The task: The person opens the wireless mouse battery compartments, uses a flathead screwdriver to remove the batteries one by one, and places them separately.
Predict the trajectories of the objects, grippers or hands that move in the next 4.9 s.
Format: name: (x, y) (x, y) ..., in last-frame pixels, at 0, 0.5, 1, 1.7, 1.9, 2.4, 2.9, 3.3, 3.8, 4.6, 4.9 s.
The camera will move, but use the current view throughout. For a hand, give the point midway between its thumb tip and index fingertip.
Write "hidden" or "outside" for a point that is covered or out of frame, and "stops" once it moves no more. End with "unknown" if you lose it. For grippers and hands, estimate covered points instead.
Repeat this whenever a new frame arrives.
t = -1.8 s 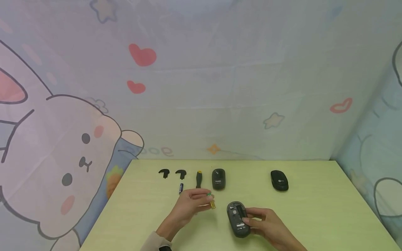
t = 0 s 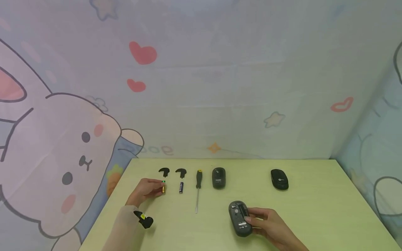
black wireless mouse: (240, 218) (240, 218) (240, 218) (241, 217) (242, 217) (243, 216) (246, 214) (243, 213) (243, 210) (246, 208) (250, 203)
left hand: (165, 180) (166, 180) (165, 180) (164, 180) (163, 178) (171, 172) (199, 186) (220, 197) (233, 200) (236, 198) (239, 195)
right hand: (240, 209) (240, 209) (240, 208) (242, 207) (242, 208) (243, 206) (245, 205) (243, 204) (243, 202) (247, 201) (250, 197)

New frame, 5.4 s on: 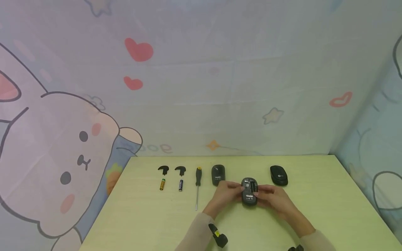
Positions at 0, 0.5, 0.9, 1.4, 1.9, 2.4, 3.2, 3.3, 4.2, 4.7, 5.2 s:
black wireless mouse: (250, 192) (250, 182) (248, 177) (248, 175) stops
left hand: (240, 183) (241, 175) (239, 170) (239, 168) (239, 169) (240, 170) (240, 171) (241, 172) (265, 173) (273, 177) (273, 178)
right hand: (250, 187) (250, 178) (249, 173) (249, 171) (249, 170) (250, 170) (254, 172) (255, 172) (279, 174) (280, 177) (279, 177)

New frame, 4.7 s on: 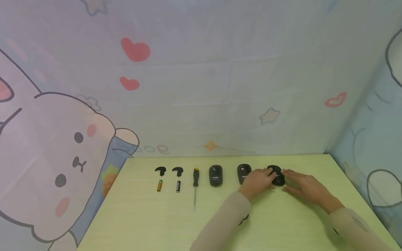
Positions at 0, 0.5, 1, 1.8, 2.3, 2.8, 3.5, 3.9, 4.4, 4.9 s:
black wireless mouse: (276, 175) (277, 175) (277, 176) (276, 175) (277, 174) (272, 174) (257, 181) (246, 187) (236, 195) (234, 199)
left hand: (269, 177) (270, 177) (271, 177) (271, 177) (270, 172) (266, 171) (250, 170) (238, 174) (229, 180) (227, 183)
right hand: (276, 177) (276, 177) (275, 176) (276, 176) (275, 172) (272, 167) (256, 174) (246, 183) (236, 191) (234, 194)

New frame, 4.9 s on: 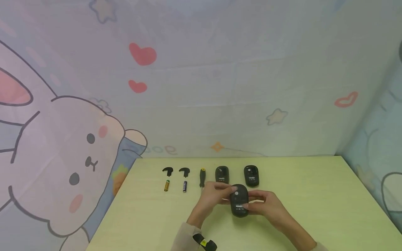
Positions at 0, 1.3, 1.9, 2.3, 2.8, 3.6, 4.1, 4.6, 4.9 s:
black wireless mouse: (239, 200) (237, 201) (237, 202) (236, 202) (237, 204) (237, 207) (237, 208) (236, 211) (236, 211)
black battery cover: hidden hidden hidden hidden (238, 192) (237, 194) (237, 192) (231, 186) (226, 184)
left hand: (232, 184) (235, 191) (236, 187) (233, 187) (230, 184) (229, 187) (227, 185) (222, 181) (217, 179)
right hand: (240, 195) (238, 195) (237, 198) (237, 199) (238, 200) (237, 203) (237, 204) stops

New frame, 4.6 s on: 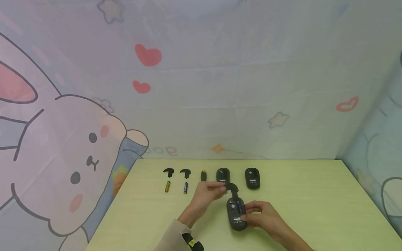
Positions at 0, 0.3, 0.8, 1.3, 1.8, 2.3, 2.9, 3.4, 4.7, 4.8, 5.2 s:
black battery cover: (232, 188) (227, 186) (214, 181) (194, 173) (176, 168) (163, 168) (156, 174) stops
left hand: (223, 183) (218, 180) (206, 175) (187, 167) (171, 163) (160, 163) (153, 168) (153, 167) (150, 166) (152, 164) (165, 159)

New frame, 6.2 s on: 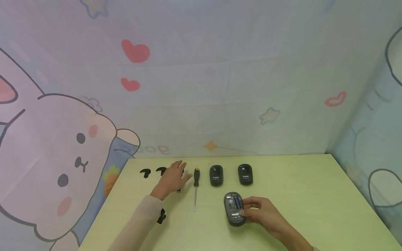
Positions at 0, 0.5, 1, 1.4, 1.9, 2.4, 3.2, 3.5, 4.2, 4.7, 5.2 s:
black and yellow screwdriver: (196, 184) (196, 184) (196, 184) (196, 184) (198, 184) (200, 183) (197, 176) (196, 174) (201, 168) (211, 164) (219, 168)
left hand: (188, 166) (195, 168) (195, 169) (194, 169) (197, 170) (200, 175) (198, 163) (196, 161) (198, 153) (208, 150) (217, 154)

